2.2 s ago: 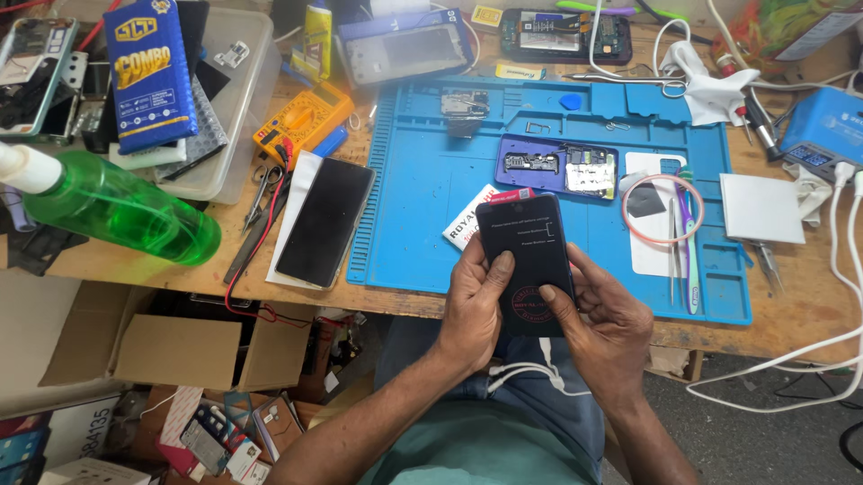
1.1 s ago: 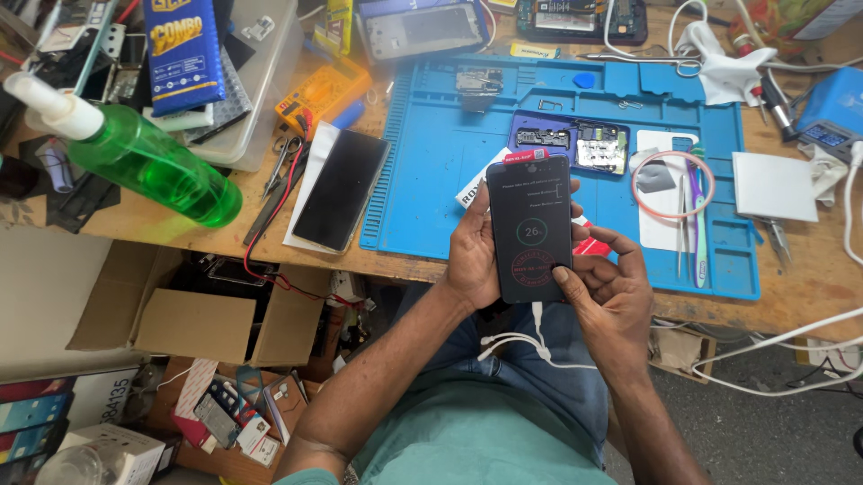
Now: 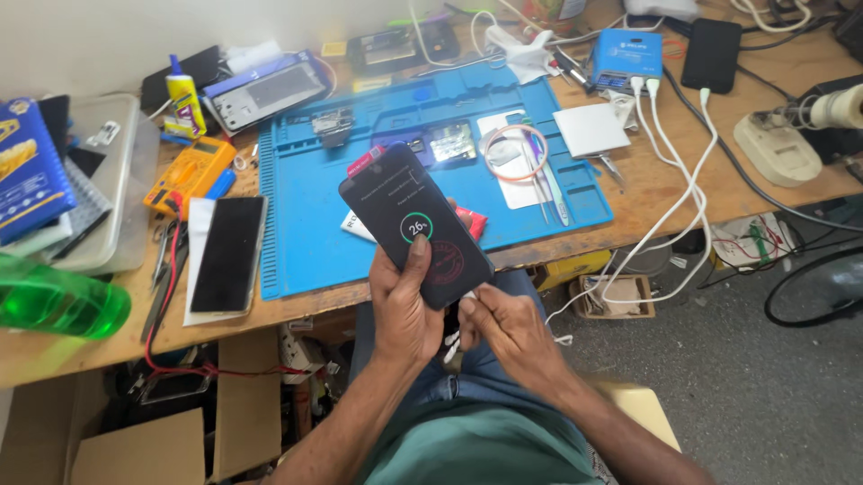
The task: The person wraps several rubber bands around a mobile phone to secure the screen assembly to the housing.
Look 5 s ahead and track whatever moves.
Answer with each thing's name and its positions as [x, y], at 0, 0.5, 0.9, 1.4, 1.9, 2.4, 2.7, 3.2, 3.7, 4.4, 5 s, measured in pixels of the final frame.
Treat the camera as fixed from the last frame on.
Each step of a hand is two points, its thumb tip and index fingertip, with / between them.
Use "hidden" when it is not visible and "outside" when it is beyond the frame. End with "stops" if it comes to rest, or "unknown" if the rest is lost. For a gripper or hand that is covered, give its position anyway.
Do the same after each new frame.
blue smartphone with screen film: [415, 226] [329, 202] [406, 201] stops
white charging cable: [458, 339] [691, 344] hidden hidden hidden hidden hidden hidden hidden hidden hidden
clear plastic jar of rubber bands: [560, 8] [560, 8] outside outside [381, 80] [316, 31] [310, 69] [280, 61] [293, 87] [287, 57] [250, 141]
left hand: [419, 240]/[434, 212] [318, 198]/[329, 178] [400, 193]/[387, 156] [417, 162]/[389, 81] [425, 103]/[363, 8] [290, 84]/[247, 18] [236, 72]/[250, 36] [201, 83]/[195, 38] [205, 53]/[244, 14] [171, 57]/[228, 17] [222, 182]/[232, 148]
right hand: [472, 304]/[467, 319] [708, 324]/[719, 280] unknown

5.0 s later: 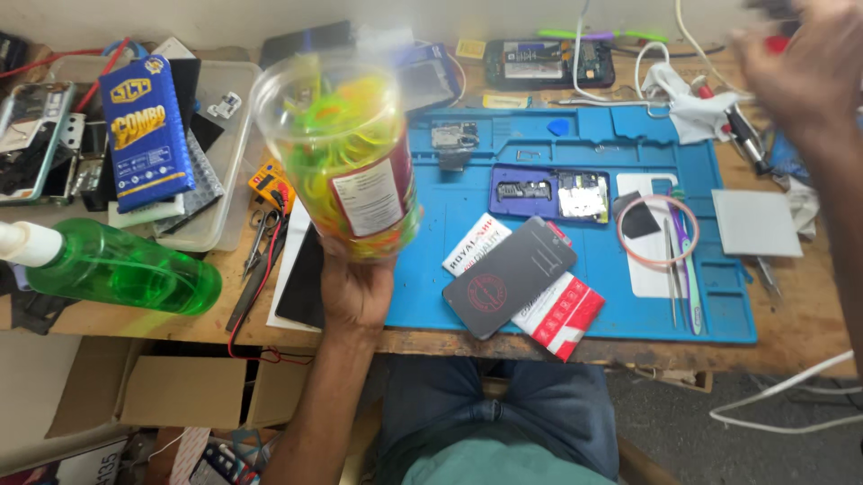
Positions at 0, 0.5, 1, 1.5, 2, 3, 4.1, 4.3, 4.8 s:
clear plastic jar of rubber bands: [344, 159] [373, 168] [356, 192] [366, 204] [377, 207] [467, 111] [860, 50] [772, 41] [775, 77]
red jar lid: [779, 44] hidden hidden hidden [764, 125] [764, 125] hidden hidden [778, 81]
bunch of green rubber bands: hidden hidden [377, 126] [381, 180] [381, 167] [622, 183] [604, 259] stops
left hand: [327, 242]/[335, 184] [395, 264]/[337, 172] [396, 269]/[334, 178] [403, 272]/[345, 180] [415, 283]/[364, 188] [483, 178]/[434, 111] [512, 147]/[489, 87] [505, 152]/[492, 99] [515, 163]/[507, 118]
right hand: [745, 49]/[754, 25] [392, 138]/[369, 133] [406, 124]/[365, 118] [379, 154]/[366, 153] [413, 176]/[373, 160] [642, 191]/[629, 170] [743, 52]/outside [725, 47]/outside [779, 82]/[789, 58]

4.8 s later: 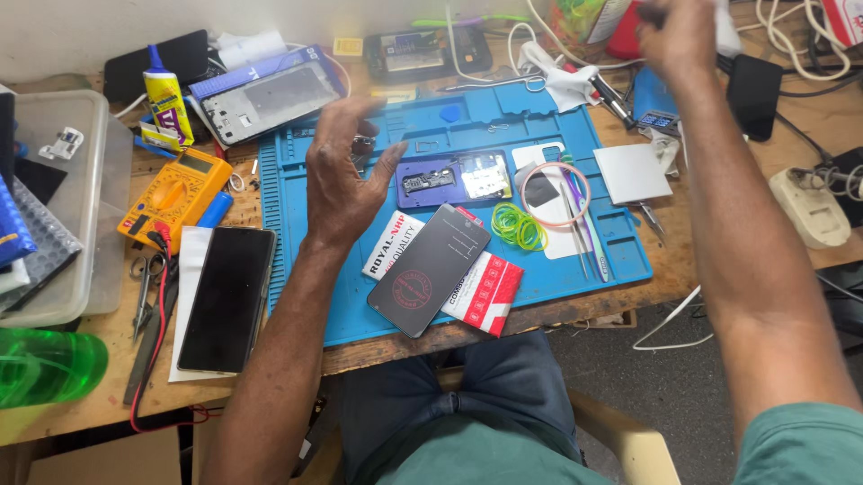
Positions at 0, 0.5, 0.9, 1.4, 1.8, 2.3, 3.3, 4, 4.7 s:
blue smartphone with screen film: [430, 269] [430, 269] [430, 269] [443, 263] [438, 220] [457, 232] [467, 225] [478, 231] [428, 206]
red jar lid: [628, 32] [629, 33] [652, 43] stops
yellow rubber band: hidden hidden [527, 214] [541, 186] [539, 183] [541, 154] [496, 198] [504, 201] [536, 192]
left hand: [409, 148]/[387, 103] [402, 153]/[385, 111] [421, 172]/[412, 147] [461, 277]/[425, 218] [430, 201]/[408, 136] [452, 203]/[447, 154] [473, 218]/[459, 181] [481, 234]/[485, 200] [418, 169]/[393, 108]
right hand: [631, 33]/[635, 10] [649, 38]/[647, 36] [532, 224]/[532, 213] [563, 192]/[563, 182] [557, 188]/[562, 166] [553, 166]/[564, 131] [478, 178]/[478, 161] [490, 173]/[485, 169] [535, 180]/[536, 173]

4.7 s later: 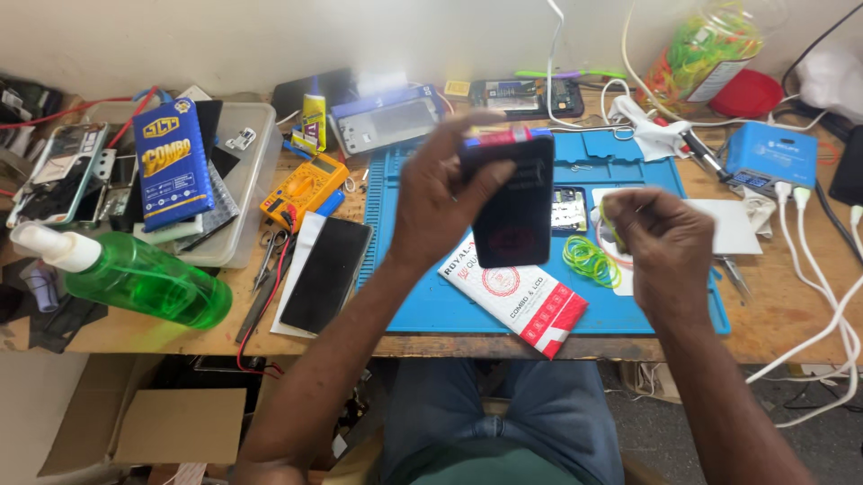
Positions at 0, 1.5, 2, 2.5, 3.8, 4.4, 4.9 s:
blue smartphone with screen film: [510, 199] [483, 202] [488, 217] [493, 204] [413, 175] [434, 241] [447, 220]
yellow rubber band: [607, 216] [491, 216] [491, 217] [494, 210] [474, 297] [435, 253] [472, 289]
left hand: [507, 169]/[496, 120] [458, 152]/[456, 125] [487, 184]/[465, 160] [485, 166]/[463, 139] [417, 208]/[424, 162] [453, 267]/[431, 219] [444, 236]/[454, 214]
right hand: [607, 204]/[609, 199] [529, 333]/[539, 322] [505, 279]/[497, 297] [507, 270]/[491, 287] [658, 311]/[534, 277] [630, 295]/[523, 282] [626, 331]/[545, 308]

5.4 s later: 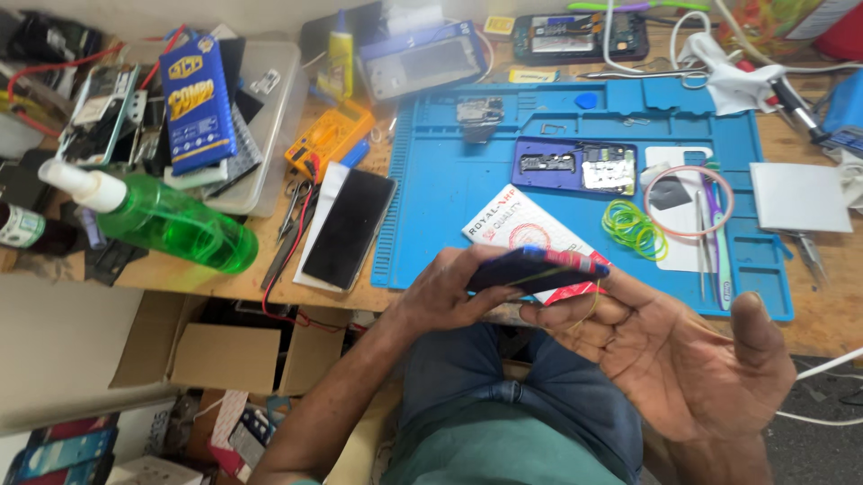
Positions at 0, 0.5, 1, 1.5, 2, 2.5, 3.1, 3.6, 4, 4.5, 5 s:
blue smartphone with screen film: [537, 269] [554, 284] [483, 186] [477, 198] [462, 181] [478, 182] [515, 215] [525, 222] [527, 225] [500, 190] [507, 170]
yellow rubber band: [573, 290] [597, 291] [491, 183] [485, 192] [461, 181] [480, 180] [513, 236] [522, 237] [521, 242] [497, 200] [504, 167]
green rubber band: hidden hidden hidden hidden hidden [630, 224] [663, 171] [564, 183] [561, 194] [522, 200] [523, 171]
left hand: [516, 295]/[515, 253] [516, 295]/[527, 267] [484, 197]/[485, 153] [434, 196]/[474, 162] [420, 174]/[470, 140] [420, 169]/[495, 147] [506, 174]/[498, 151] [553, 206]/[550, 155] [553, 210]/[548, 175] [492, 130]/[485, 107] [524, 192]/[507, 164]
right hand: [748, 303]/[571, 270] [725, 304]/[609, 237] [548, 264]/[555, 245] [544, 259]/[547, 245] [612, 231]/[612, 212] [625, 232]/[630, 221] [684, 176]/[678, 172] [579, 195]/[580, 182] [579, 207]/[582, 196] [546, 268]/[541, 268] [545, 254]/[543, 247]

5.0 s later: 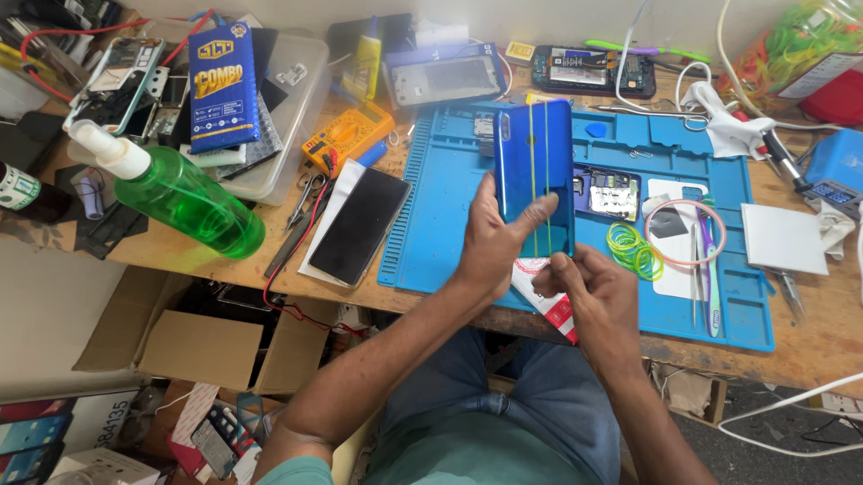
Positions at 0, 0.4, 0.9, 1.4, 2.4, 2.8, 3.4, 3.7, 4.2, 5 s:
blue smartphone with screen film: [534, 179] [477, 109] [474, 143] [563, 241] [589, 308] [584, 314] [506, 246] [512, 246] [579, 288] [572, 288]
yellow rubber band: [531, 175] [471, 105] [480, 198] [559, 245] [583, 305] [579, 311] [513, 245] [532, 261] [564, 288] [557, 282]
green rubber band: [547, 182] [531, 259] [575, 313] [571, 274] [608, 312] [602, 318] [529, 244] [546, 257] [575, 280] [565, 281]
yellow-green rubber band: hidden hidden hidden hidden hidden hidden [637, 247] [641, 230] [633, 243] [618, 244]
left hand: [550, 200]/[533, 174] [493, 118]/[481, 101] [465, 169]/[479, 154] [547, 282]/[537, 229] [576, 343]/[578, 281] [577, 347]/[573, 277] [471, 225]/[518, 204] [511, 239]/[499, 202] [588, 251]/[608, 239] [578, 255]/[600, 236]
right hand: [560, 263]/[556, 258] [571, 401]/[581, 376] [743, 411]/[670, 360] [709, 294]/[561, 274] [678, 247]/[675, 242] [670, 242]/[657, 242] [627, 254]/[634, 245] [650, 234]/[652, 230] [662, 238]/[638, 242] [657, 240]/[646, 238]

